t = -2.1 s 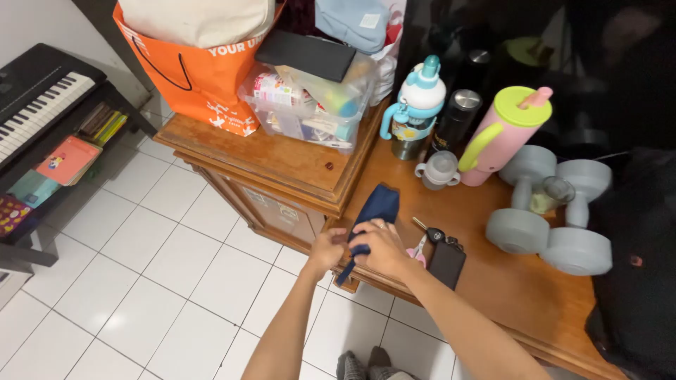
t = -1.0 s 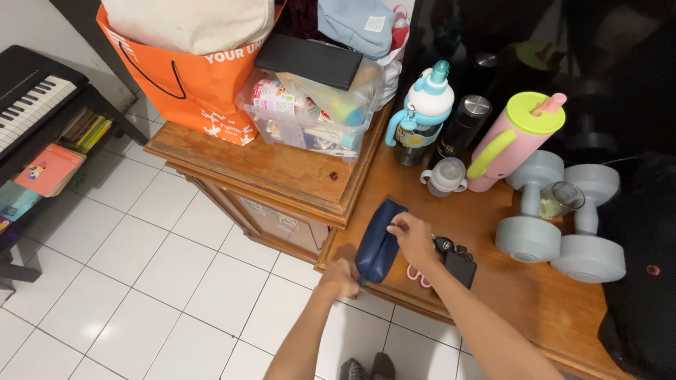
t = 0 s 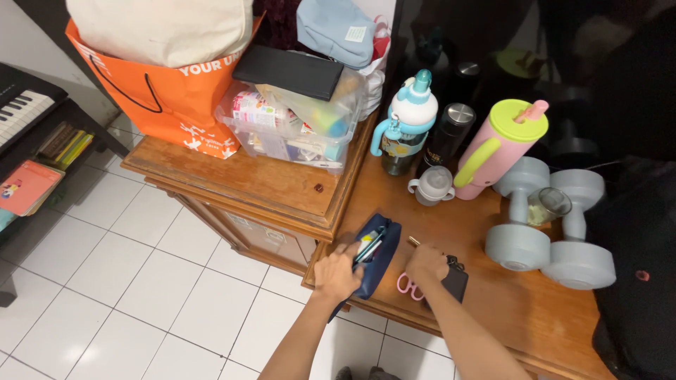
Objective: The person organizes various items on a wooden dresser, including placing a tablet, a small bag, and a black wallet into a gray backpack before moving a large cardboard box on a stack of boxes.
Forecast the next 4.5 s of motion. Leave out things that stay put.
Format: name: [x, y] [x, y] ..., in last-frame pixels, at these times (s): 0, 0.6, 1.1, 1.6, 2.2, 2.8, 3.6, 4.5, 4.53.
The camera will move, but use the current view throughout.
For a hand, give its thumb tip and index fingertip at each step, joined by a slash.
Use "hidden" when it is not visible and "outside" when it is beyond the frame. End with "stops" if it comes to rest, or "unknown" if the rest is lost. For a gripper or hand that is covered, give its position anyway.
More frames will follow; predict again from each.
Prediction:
pink-handled scissors: [410, 284] [392, 269] [381, 260] [376, 265] [377, 267] [377, 267] hidden hidden hidden
left hand: [360, 267]/[360, 247] [381, 276]/[359, 238] [353, 255]/[356, 242] [358, 255]/[362, 236] [363, 255]/[367, 248] [366, 226]/[368, 217] [357, 219]/[360, 221] [372, 223]/[361, 225] [372, 223]/[361, 225]
right hand: [419, 261]/[427, 254] [420, 268]/[421, 268] [378, 248]/[380, 240] [376, 256]/[375, 244] [388, 228]/[389, 217] [372, 217]/[371, 216] [373, 216]/[371, 214] [376, 207]/[375, 206] [376, 208]/[374, 207]

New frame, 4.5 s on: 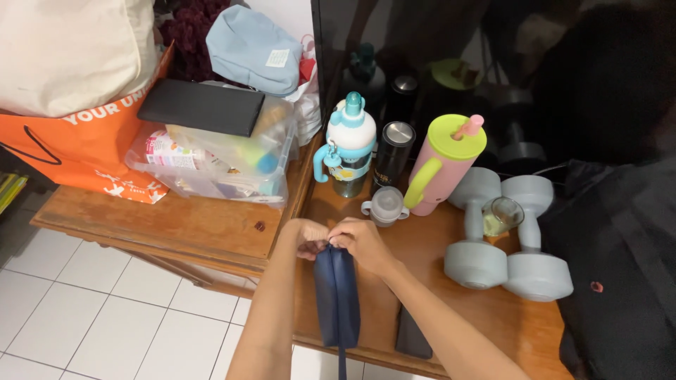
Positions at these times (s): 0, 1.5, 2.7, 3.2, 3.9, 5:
navy blue zip pouch: [337, 294] [352, 276] [355, 260] [353, 257] [352, 259] [333, 270]
left hand: [335, 248]/[324, 250] [330, 248]/[338, 220] [320, 269]/[315, 258] [322, 272]/[316, 258] [318, 271]/[317, 261] [324, 272]/[315, 273]
right hand: [331, 238]/[328, 237] [336, 229]/[331, 235] [332, 257]/[331, 259] [328, 260]/[332, 251] [319, 262]/[325, 263] [363, 233]/[371, 234]

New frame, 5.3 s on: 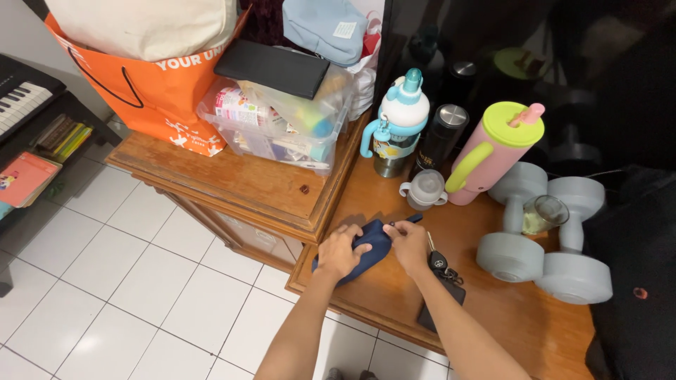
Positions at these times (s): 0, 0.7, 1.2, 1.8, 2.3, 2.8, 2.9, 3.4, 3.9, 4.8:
navy blue zip pouch: [359, 250] [351, 250] [344, 252] stops
left hand: [367, 246]/[360, 238] [359, 234]/[352, 236] [322, 209]/[323, 203] [277, 151]/[273, 134] [279, 143]/[279, 133] [283, 144]/[277, 132] [293, 145]/[289, 136] [299, 143]/[301, 139] [294, 139]/[297, 135] [338, 212]/[322, 218]
right hand: [386, 226]/[389, 227] [375, 231]/[381, 241] [338, 207]/[340, 199] [316, 194]/[315, 194] [287, 137]/[280, 129] [303, 144]/[300, 136] [313, 139]/[315, 128] [310, 148]/[307, 147] [308, 152]/[304, 144] [373, 198]/[376, 199]

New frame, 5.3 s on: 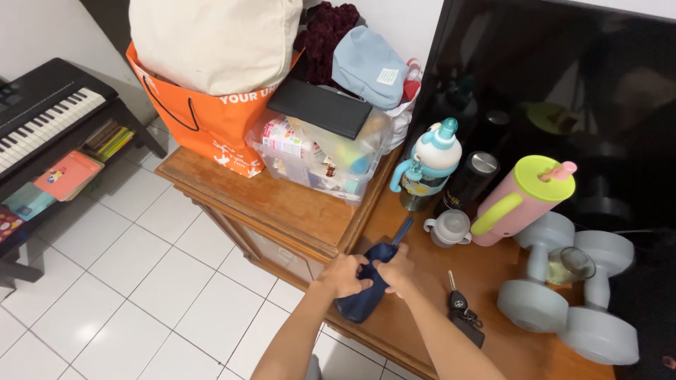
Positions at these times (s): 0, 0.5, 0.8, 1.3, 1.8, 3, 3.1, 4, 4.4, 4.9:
navy blue zip pouch: [368, 283] [376, 272] [374, 246] [342, 247] [243, 259] outside hidden hidden hidden hidden
left hand: [371, 283]/[368, 263] [390, 270]/[366, 236] [404, 245]/[363, 205] [354, 239]/[341, 209] [254, 246]/[247, 237] unknown
right hand: [374, 262]/[398, 248] [385, 254]/[392, 240] [380, 219]/[390, 206] [336, 198]/[363, 200] [239, 207]/[275, 199] unknown

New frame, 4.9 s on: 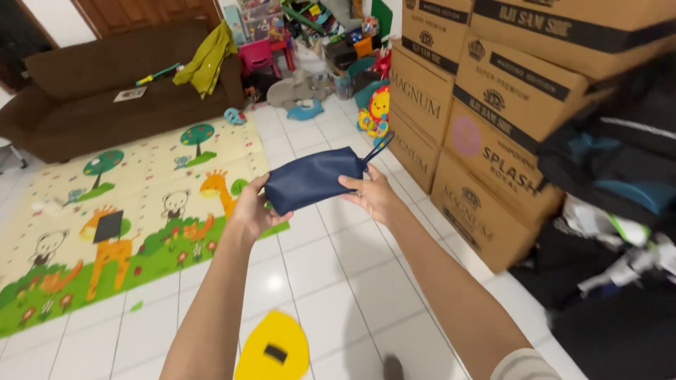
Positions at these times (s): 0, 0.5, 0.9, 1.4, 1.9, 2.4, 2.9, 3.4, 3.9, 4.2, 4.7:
navy blue zip pouch: [314, 179] [304, 95] [290, 59] [274, 31] [257, 15] [248, 5] [236, 2] [231, 14] [236, 31] [240, 36] [243, 44]
left hand: [269, 173]/[275, 179] [278, 95]/[277, 103] [269, 59]/[268, 67] [267, 35]/[258, 38] [251, 20]/[245, 22] [242, 10]/[237, 11] [231, 5]/[226, 6] [226, 16]/[222, 17] [231, 36]/[228, 35] [235, 39]/[232, 39] [237, 48]/[236, 48]
right hand: [336, 176]/[352, 159] [319, 97]/[329, 89] [303, 61]/[312, 57] [285, 33]/[291, 31] [265, 6]/[272, 16] outside/[261, 3] outside/[250, 4] [240, 10]/[244, 16] [243, 26]/[248, 31] [248, 31]/[251, 35] [251, 39]/[255, 43]

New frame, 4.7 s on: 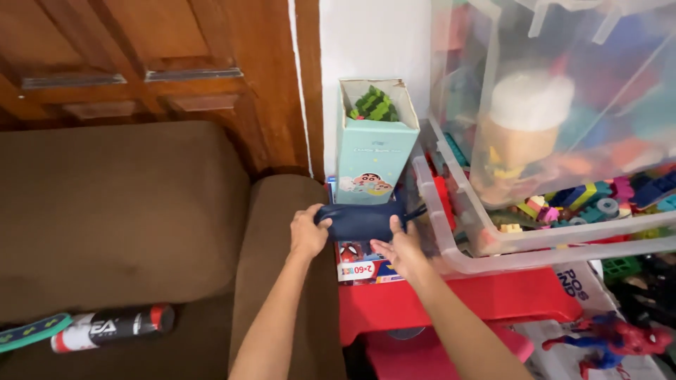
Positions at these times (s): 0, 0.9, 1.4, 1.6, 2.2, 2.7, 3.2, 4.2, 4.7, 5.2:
left hand: [328, 219]/[322, 206] [336, 222]/[322, 210] [293, 203]/[295, 197] [291, 229]/[289, 221] [216, 312]/[223, 290] outside unknown
right hand: [396, 215]/[401, 216] [383, 222]/[404, 222] [358, 226]/[367, 208] [363, 251]/[374, 218] [318, 338]/[341, 277] outside unknown

